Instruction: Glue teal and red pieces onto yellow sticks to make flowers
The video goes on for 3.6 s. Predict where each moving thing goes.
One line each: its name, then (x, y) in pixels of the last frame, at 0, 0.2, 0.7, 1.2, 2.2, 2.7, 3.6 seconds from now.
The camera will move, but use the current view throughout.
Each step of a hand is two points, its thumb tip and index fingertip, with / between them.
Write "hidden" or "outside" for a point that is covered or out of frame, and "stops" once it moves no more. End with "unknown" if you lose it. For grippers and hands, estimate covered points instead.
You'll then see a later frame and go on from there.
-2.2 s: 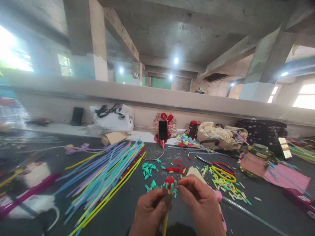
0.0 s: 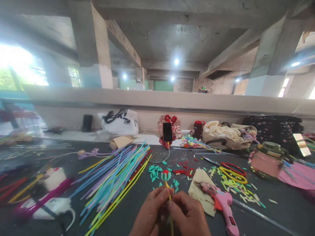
yellow stick flower with red and teal head: (169, 193) (174, 192) (172, 198) (172, 202) (190, 196) (192, 197) (184, 203)
left hand: (168, 191)/(169, 192) (168, 190)/(171, 189) (171, 193)/(171, 194) (173, 195)/(169, 197) (178, 196)/(174, 208) (175, 191)/(175, 207) (177, 198)/(176, 202)
right hand: (168, 202)/(167, 211) (173, 200)/(171, 210) (171, 206)/(172, 220) (171, 206)/(173, 222) (188, 199)/(187, 207) (192, 202)/(193, 212) (183, 209)/(182, 222)

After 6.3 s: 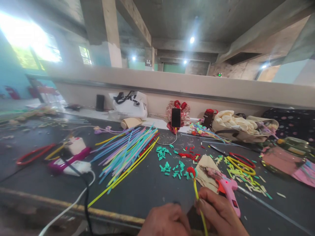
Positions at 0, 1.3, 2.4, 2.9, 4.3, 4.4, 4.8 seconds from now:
yellow stick flower with red and teal head: (196, 191) (164, 187) (167, 188) (168, 189) (167, 185) stops
left hand: outside (165, 177)/(164, 180) (168, 178)/(169, 186) (168, 177)/(168, 184) (168, 173)/(169, 184) (168, 173)/(169, 183) (167, 175)/(169, 190)
right hand: (197, 202)/(201, 215) (194, 235)/(188, 235) (184, 166)/(181, 167) (182, 164)/(181, 166) (179, 166)/(176, 169) (174, 172)/(173, 175) (171, 179)/(173, 182)

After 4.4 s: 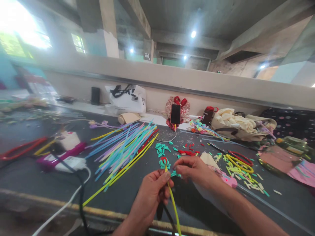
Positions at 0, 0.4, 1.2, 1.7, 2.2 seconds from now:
left hand: (169, 172)/(170, 181) (169, 173)/(170, 188) (166, 170)/(166, 183) (168, 174)/(168, 185) (171, 176)/(170, 186)
right hand: (176, 170)/(174, 173) (173, 178)/(174, 180) (178, 165)/(177, 167) (170, 173)/(171, 176) (172, 174)/(176, 180)

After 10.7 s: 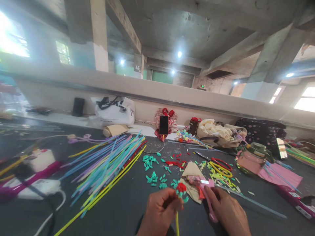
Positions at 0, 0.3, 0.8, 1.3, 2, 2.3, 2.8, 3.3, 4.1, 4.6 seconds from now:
yellow stick flower with red and teal head: (178, 202) (178, 199) (173, 197) (175, 198) (173, 195) (173, 195) (174, 195) (174, 194) (172, 192) (174, 196)
small teal piece: (186, 199) (185, 199) (179, 196) (181, 194) (180, 180) (180, 179) (179, 179) hidden hidden hidden
left hand: (182, 199)/(182, 212) (181, 197)/(178, 208) (177, 194)/(173, 204) (179, 195)/(174, 204) (176, 189)/(173, 203) (177, 190)/(173, 204) (177, 191)/(172, 207) (176, 191)/(174, 206) (174, 190)/(174, 197) (177, 193)/(176, 201)
right hand: (208, 188)/(210, 198) (210, 197)/(208, 195) (185, 204)/(181, 204) (184, 194)/(183, 202) (184, 179)/(183, 185) (183, 179)/(184, 187) (183, 179)/(183, 187) (182, 179)/(181, 186) (179, 193)/(178, 199) (181, 194)/(179, 194)

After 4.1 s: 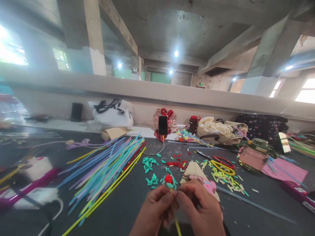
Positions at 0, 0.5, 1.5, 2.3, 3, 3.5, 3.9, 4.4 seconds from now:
yellow stick flower with red and teal head: (172, 195) (174, 199) (175, 199) (175, 200) (177, 202) (174, 196) (174, 197) (176, 198)
left hand: (174, 192)/(174, 200) (177, 195)/(177, 203) (178, 196)/(178, 204) (177, 195)/(177, 208) (179, 200)/(180, 211) (177, 194)/(176, 204) (178, 194)/(176, 204) (178, 197)/(177, 209)
right hand: (179, 195)/(178, 201) (181, 197)/(179, 196) (180, 192)/(178, 202) (189, 194)/(185, 179) (184, 193)/(177, 180) (188, 185)/(183, 182) (184, 182)/(181, 179) (185, 187)/(182, 186)

